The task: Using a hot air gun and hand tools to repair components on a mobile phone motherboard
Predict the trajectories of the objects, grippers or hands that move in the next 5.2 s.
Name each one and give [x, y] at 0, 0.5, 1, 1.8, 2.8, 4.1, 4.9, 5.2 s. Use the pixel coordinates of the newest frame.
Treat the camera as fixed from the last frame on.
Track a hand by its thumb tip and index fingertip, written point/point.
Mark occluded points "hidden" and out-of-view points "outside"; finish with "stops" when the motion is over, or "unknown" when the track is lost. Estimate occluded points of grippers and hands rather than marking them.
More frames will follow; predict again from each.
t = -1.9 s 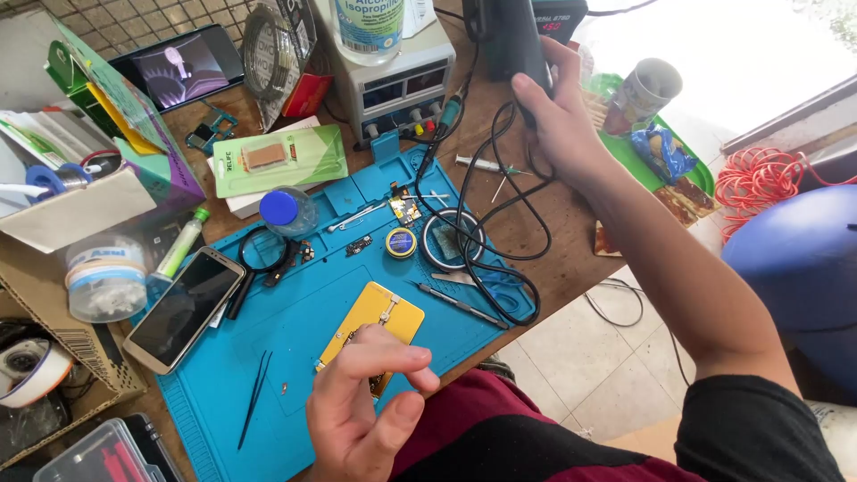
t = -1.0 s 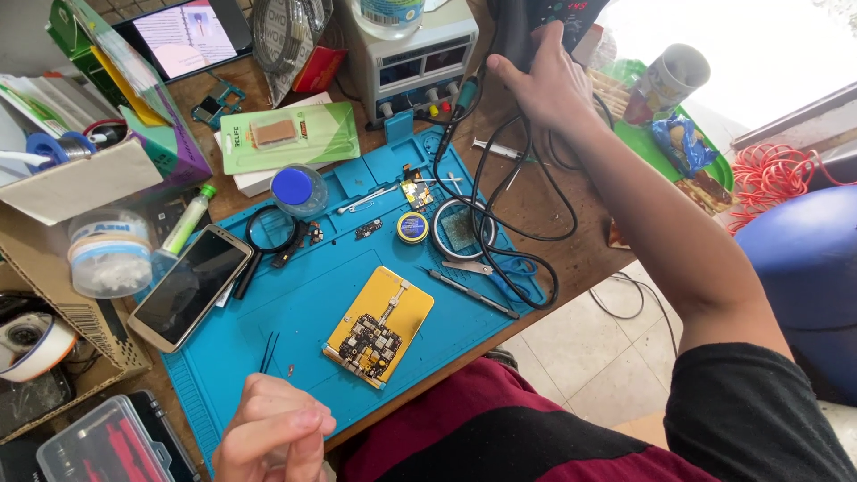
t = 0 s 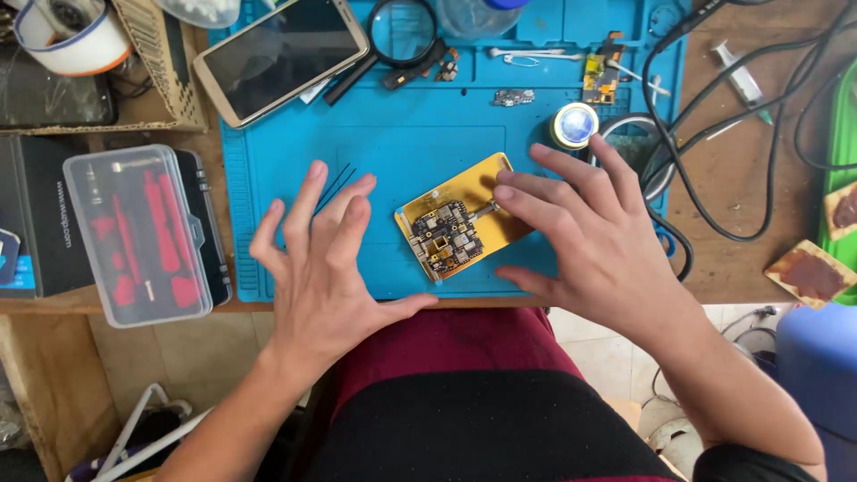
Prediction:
gold board holder with phone motherboard: [466, 217] [439, 220] [426, 219] [427, 222] [419, 205] [442, 281] [437, 292] [432, 287]
left hand: [447, 298]/[362, 203] [347, 312]/[210, 264] [304, 311]/[178, 274] [353, 282]/[290, 238] [436, 291]/[369, 183] [442, 416]/[339, 272] [446, 430]/[342, 272] [445, 432]/[341, 281]
right hand: [491, 274]/[501, 194] [502, 256]/[442, 161] [497, 262]/[433, 158] [515, 259]/[435, 173] [476, 256]/[440, 187] [500, 362]/[523, 274] [504, 381]/[521, 275] [507, 380]/[523, 277]

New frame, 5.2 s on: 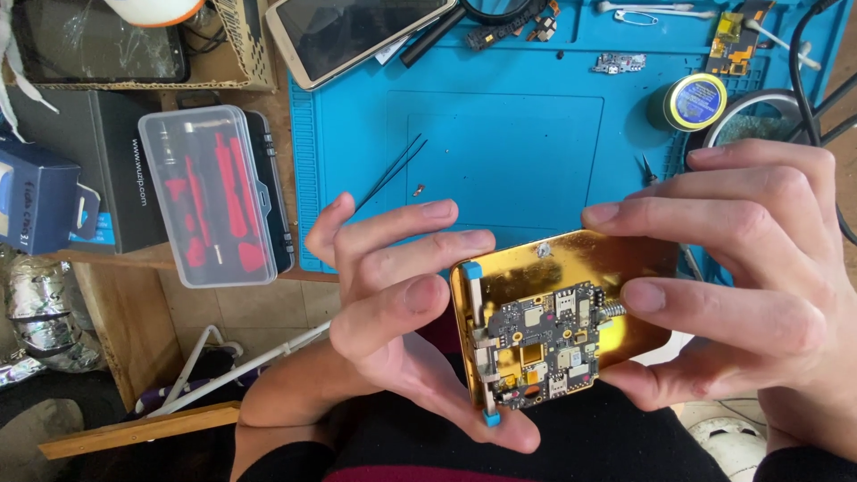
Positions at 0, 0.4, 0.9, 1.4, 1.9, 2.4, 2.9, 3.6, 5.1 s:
gold board holder with phone motherboard: [562, 316] [561, 318] [566, 323] [568, 324] [570, 327] [572, 328] [571, 329] [560, 324] [539, 247]
left hand: [532, 455]/[441, 288] [537, 453]/[436, 306] [529, 457]/[436, 310] [528, 454]/[439, 300] [524, 459]/[444, 301] [523, 446]/[444, 305] [530, 453]/[443, 315] [522, 454]/[438, 312] [405, 194]/[378, 161]
right hand: [593, 398]/[633, 290] [599, 393]/[629, 297] [606, 397]/[643, 320] [620, 418]/[637, 320] [615, 422]/[641, 323] [618, 418]/[640, 330] [615, 407]/[643, 332] [598, 404]/[626, 309] [542, 311]/[576, 228]

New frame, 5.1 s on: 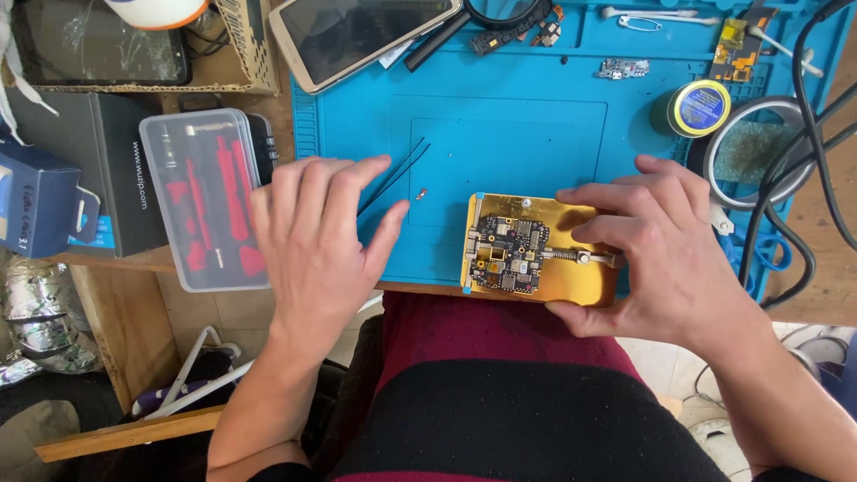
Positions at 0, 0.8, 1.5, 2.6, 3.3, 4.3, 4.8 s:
black curved tweezers: [394, 177] [425, 184] [435, 179] [438, 178] [441, 139] [460, 145] [584, 171]
left hand: [407, 196]/[381, 163] [404, 197]/[394, 204] [413, 193]/[404, 201] [413, 195]/[402, 200] [395, 157]/[405, 148] [408, 169]/[416, 164] [465, 247]/[483, 224]
right hand: [544, 314]/[579, 231] [539, 284]/[567, 214] [544, 280]/[572, 202] [547, 279]/[573, 203] [549, 283]/[570, 204] [550, 281]/[571, 199] [557, 290]/[574, 208]

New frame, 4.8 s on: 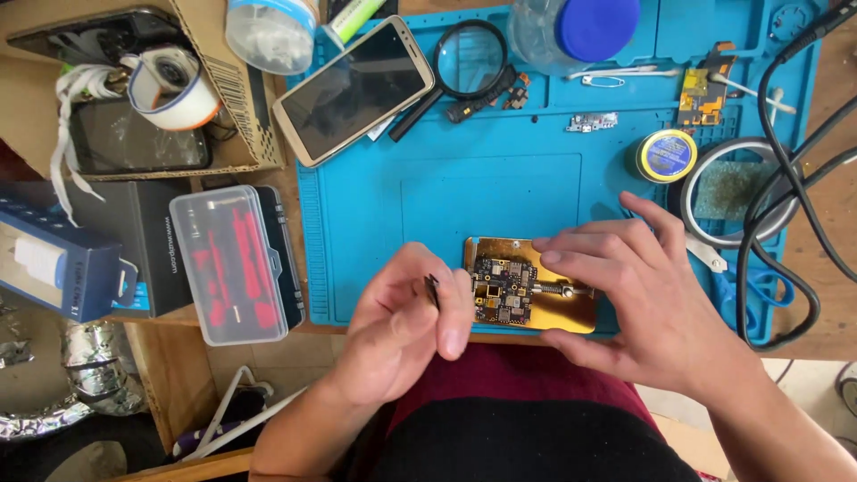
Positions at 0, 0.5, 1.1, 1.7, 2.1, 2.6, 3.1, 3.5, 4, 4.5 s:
black curved tweezers: [434, 292] [461, 309] [506, 342] [513, 343] [516, 346] [522, 382] [526, 370] [512, 332] [502, 323] [469, 330]
left hand: [429, 309]/[448, 286] [454, 324]/[471, 314] [492, 351]/[511, 346] [505, 351]/[518, 345] [502, 348]/[515, 335] [486, 376]/[505, 358] [489, 375]/[510, 358] [459, 319]/[503, 323] [452, 312]/[490, 312] [437, 302]/[451, 306]
right hand: [540, 337]/[547, 259] [554, 334]/[562, 272] [561, 339]/[551, 317] [611, 310]/[604, 297] [648, 300]/[640, 286] [658, 338]/[648, 318] [783, 364]/[650, 255] outside/[635, 207] outside/[624, 205] outside/[621, 205]

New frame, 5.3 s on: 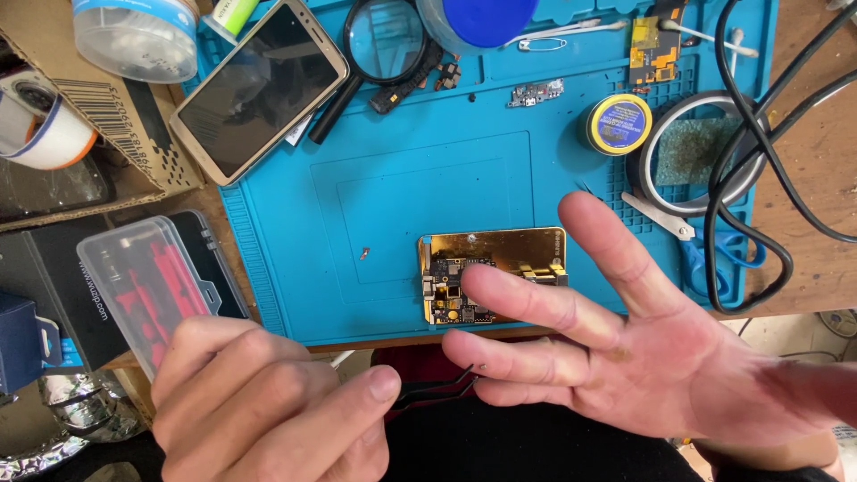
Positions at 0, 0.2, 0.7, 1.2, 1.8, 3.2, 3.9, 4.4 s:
black curved tweezers: [408, 395] [412, 394] [415, 408] [403, 429] [402, 428] [330, 311] [354, 303] [351, 310]
tiny silver component: [479, 366] [481, 368] [479, 389] [469, 414] [470, 407] [337, 288] [353, 255] [347, 262]
left hand: [355, 405]/[390, 372] [359, 392]/[393, 370] [350, 407]/[394, 387] [335, 425]/[393, 408] [341, 428]/[386, 408] [325, 319]/[343, 314] [350, 323]/[379, 303] [346, 330]/[375, 315]
right hand: outside/[575, 208] [855, 400]/[581, 210] outside/[578, 225] outside/[577, 239] outside/[577, 246] [792, 360]/[605, 162] [784, 352]/[598, 165] [777, 355]/[600, 167]

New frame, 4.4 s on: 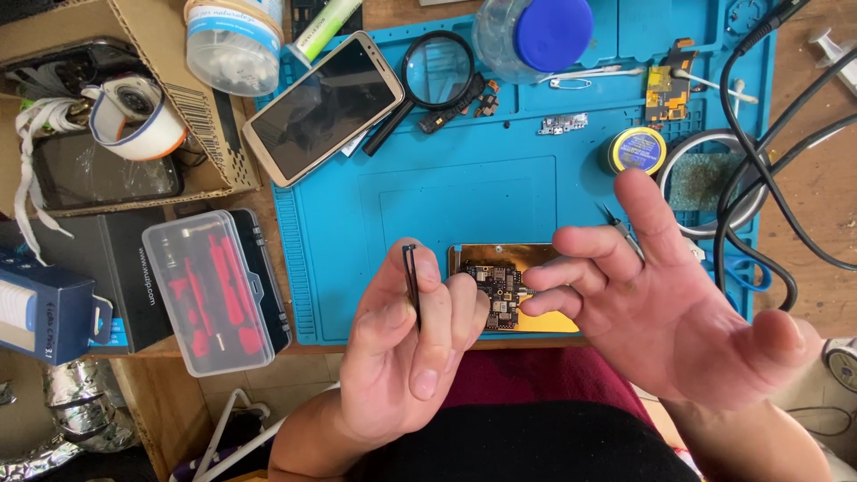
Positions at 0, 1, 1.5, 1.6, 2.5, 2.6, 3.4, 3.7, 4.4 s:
black curved tweezers: [412, 287] [418, 240] [420, 234] [421, 233] [421, 239] [430, 243] [440, 251] [439, 251] [429, 247]
tiny silver component: [412, 245] [454, 220] [453, 217] [455, 217] [462, 233] [472, 238] hidden hidden hidden
left hand: [408, 303]/[432, 292] [391, 232]/[407, 239] [393, 222]/[410, 229] [397, 224]/[408, 228] [403, 232]/[419, 228] [414, 234]/[429, 229] [433, 244]/[446, 236] [433, 242]/[449, 230] [420, 234]/[434, 230]
right hand: [777, 325]/[625, 182] [838, 388]/[759, 184] [803, 367]/[728, 187] [799, 367]/[725, 185] [794, 359]/[719, 187] [778, 352]/[713, 186] [536, 257]/[518, 257] [507, 266]/[503, 245] [515, 241]/[523, 236]

